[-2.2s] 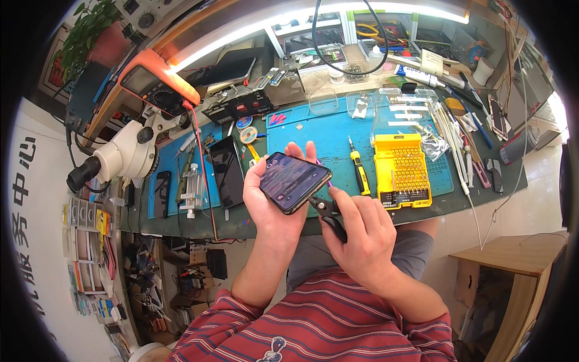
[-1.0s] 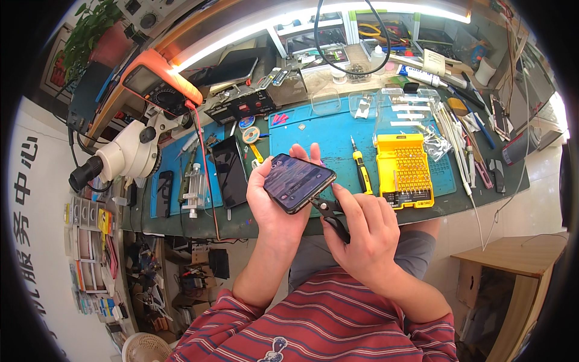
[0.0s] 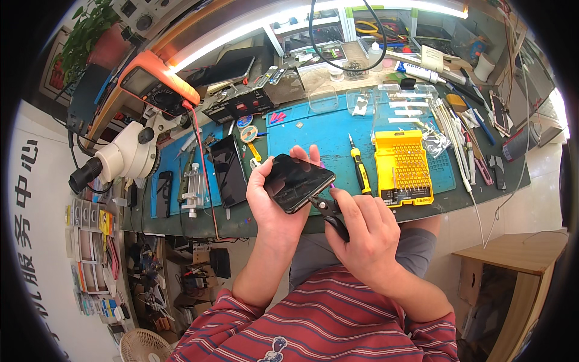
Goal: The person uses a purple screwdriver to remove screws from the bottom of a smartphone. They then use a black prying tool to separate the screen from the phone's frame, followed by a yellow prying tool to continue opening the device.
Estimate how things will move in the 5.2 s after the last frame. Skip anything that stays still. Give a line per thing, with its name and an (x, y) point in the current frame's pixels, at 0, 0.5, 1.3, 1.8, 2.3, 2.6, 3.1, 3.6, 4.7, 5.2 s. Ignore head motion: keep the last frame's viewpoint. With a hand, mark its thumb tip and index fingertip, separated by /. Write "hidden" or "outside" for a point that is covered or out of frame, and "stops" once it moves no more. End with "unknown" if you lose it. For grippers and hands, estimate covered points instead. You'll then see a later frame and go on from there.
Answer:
black smartphone: (298, 182) (299, 184) (301, 186) (302, 183) (305, 180) (306, 179) (282, 171) (286, 175) (292, 184) (295, 181)
left hand: (269, 160)/(284, 157) (270, 163)/(284, 160) (272, 155)/(286, 159) (274, 146)/(291, 153) (279, 134)/(302, 151) (290, 132)/(310, 151) (241, 149)/(256, 138) (245, 156)/(260, 147) (258, 154)/(280, 146) (263, 144)/(278, 137)
right hand: (334, 220)/(337, 190) (338, 221)/(339, 193) (343, 228)/(348, 202) (352, 218)/(353, 196) (366, 199)/(360, 192) (361, 199)/(350, 194) (323, 229)/(339, 197) (314, 219)/(332, 192) (335, 221)/(346, 198) (355, 206)/(354, 196)

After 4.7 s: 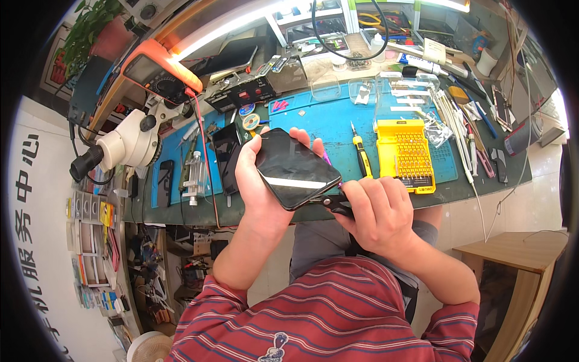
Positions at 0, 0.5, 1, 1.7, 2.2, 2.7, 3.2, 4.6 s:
black smartphone: (294, 169) (297, 166) (298, 162) (298, 162) (289, 162) (274, 155) (295, 139) (291, 135)
black-handled cutting pliers: (337, 204) (340, 200) (341, 195) (363, 184) (349, 186) (390, 159) (472, 81) (475, 82)
left hand: (261, 139)/(283, 131) (266, 129)/(281, 122) (268, 125)/(285, 120) (271, 136)/(293, 132) (253, 133)/(269, 122) (230, 133)/(236, 109) (272, 113)/(280, 99) (272, 110)/(283, 96)
right hand: (337, 207)/(348, 183) (358, 192)/(356, 181) (365, 176)/(361, 175) (343, 192)/(350, 171) (323, 189)/(336, 170) (373, 165)/(395, 140) (467, 88)/(472, 82) (504, 161)/(495, 151)

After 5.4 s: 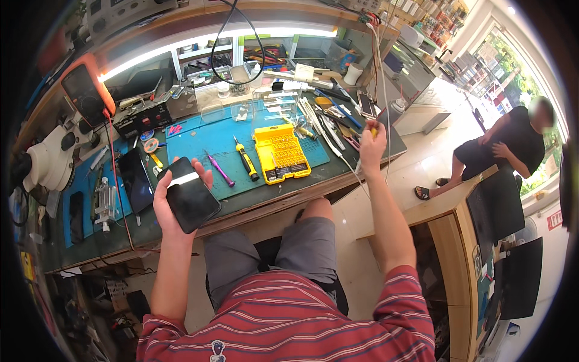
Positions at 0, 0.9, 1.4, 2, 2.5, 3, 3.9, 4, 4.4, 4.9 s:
black smartphone: (189, 195) (192, 183) (192, 192) (193, 201) (188, 210) (198, 217) (189, 218) (188, 218) (185, 220) (193, 220)
yellow-handled needle-nose pliers: (373, 131) (342, 154) (248, 212) (236, 218) (236, 228) (244, 237) (242, 232) (240, 233) (236, 239) (243, 234)
left hand: (170, 175)/(179, 158) (165, 170)/(177, 163) (166, 185)/(176, 178) (165, 192)/(175, 189) (160, 198)/(165, 190) (166, 203)/(170, 193) (152, 208)/(162, 195) (150, 209)/(160, 195) (149, 207)/(154, 195) (158, 205)/(163, 197)
right hand: (369, 130)/(368, 122) (334, 153)/(337, 139) (253, 221)/(251, 195) (243, 224)/(239, 198) (245, 225)/(242, 206) (246, 237)/(246, 225) (238, 238)/(241, 216) (235, 239)/(239, 217) (231, 242)/(238, 230) (240, 235)/(242, 220)

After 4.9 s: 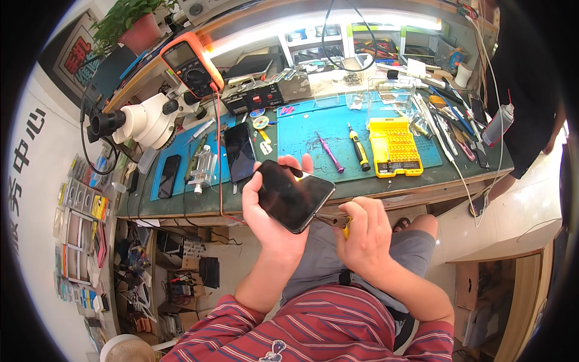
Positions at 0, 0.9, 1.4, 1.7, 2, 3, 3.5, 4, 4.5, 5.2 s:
black smartphone: (293, 195) (280, 195) (301, 198) (284, 199) (280, 199) (286, 199) (276, 199) (298, 197) (278, 197) (279, 198)
yellow-handled needle-nose pliers: (341, 223) (331, 228) (345, 223) (335, 232) (332, 233) (339, 230) (326, 230) (345, 221) (328, 230) (330, 229)
left hand: (259, 174)/(266, 167) (245, 178)/(246, 160) (272, 172)/(278, 164) (247, 181)/(246, 159) (240, 183)/(247, 162) (248, 178)/(248, 160) (238, 182)/(246, 162) (271, 171)/(277, 164) (243, 180)/(243, 158) (241, 181)/(237, 157)
right hand: (338, 224)/(344, 206) (321, 229)/(334, 213) (344, 221)/(348, 203) (327, 233)/(336, 211) (324, 233)/(334, 212) (338, 227)/(343, 208) (318, 232)/(329, 217) (346, 213)/(353, 205) (319, 228)/(332, 217) (320, 229)/(333, 215)

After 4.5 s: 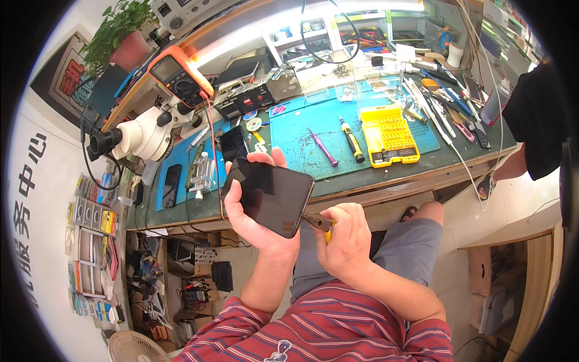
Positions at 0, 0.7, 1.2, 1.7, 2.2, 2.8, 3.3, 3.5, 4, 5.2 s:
black smartphone: (271, 196) (272, 197) (291, 195) (281, 197) (281, 192) (289, 190) (300, 190) (292, 187) (298, 189) (284, 195)
yellow-handled needle-nose pliers: (325, 225) (327, 225) (337, 219) (332, 223) (335, 219) (337, 217) (347, 208) (339, 215) (345, 209) (332, 224)
left hand: (235, 183)/(235, 161) (234, 184)/(228, 161) (261, 176)/(262, 163) (249, 177)/(247, 164) (249, 179)/(249, 163) (259, 173)/(262, 162) (276, 168)/(281, 162) (264, 170)/(267, 161) (274, 168)/(275, 161) (250, 179)/(249, 159)
right hand: (317, 224)/(327, 212) (318, 225)/(328, 210) (338, 214)/(339, 197) (330, 217)/(336, 209) (326, 221)/(334, 204) (334, 219)/(337, 199) (347, 195)/(351, 187) (336, 217)/(339, 196) (344, 202)/(346, 191) (324, 226)/(330, 205)

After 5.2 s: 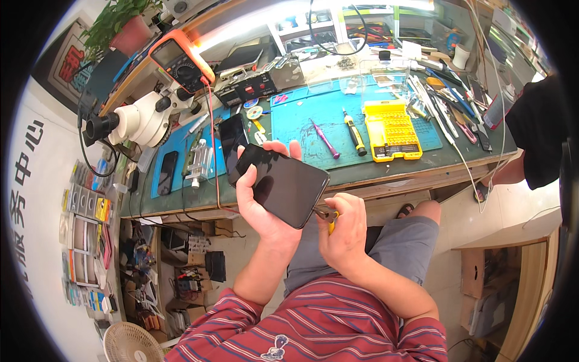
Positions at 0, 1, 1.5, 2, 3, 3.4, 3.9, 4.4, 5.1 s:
black smartphone: (283, 186) (297, 191) (280, 188) (295, 188) (289, 184) (283, 184) (283, 182) (294, 185) (287, 185)
yellow-handled needle-nose pliers: (330, 217) (340, 214) (329, 220) (340, 209) (335, 211) (330, 216) (329, 212) (339, 206) (338, 215)
left hand: (250, 168)/(248, 146) (276, 162)/(287, 156) (247, 169)/(244, 148) (273, 163)/(271, 155) (261, 162)/(264, 149) (256, 161)/(256, 146) (252, 162)/(249, 142) (272, 159)/(276, 152) (256, 160)/(260, 144)
right hand: (322, 219)/(330, 198) (338, 199)/(345, 196) (323, 221)/(330, 201) (343, 201)/(344, 188) (332, 212)/(337, 191) (329, 212)/(333, 201) (327, 212)/(332, 190) (339, 191)/(343, 180) (334, 206)/(340, 196)

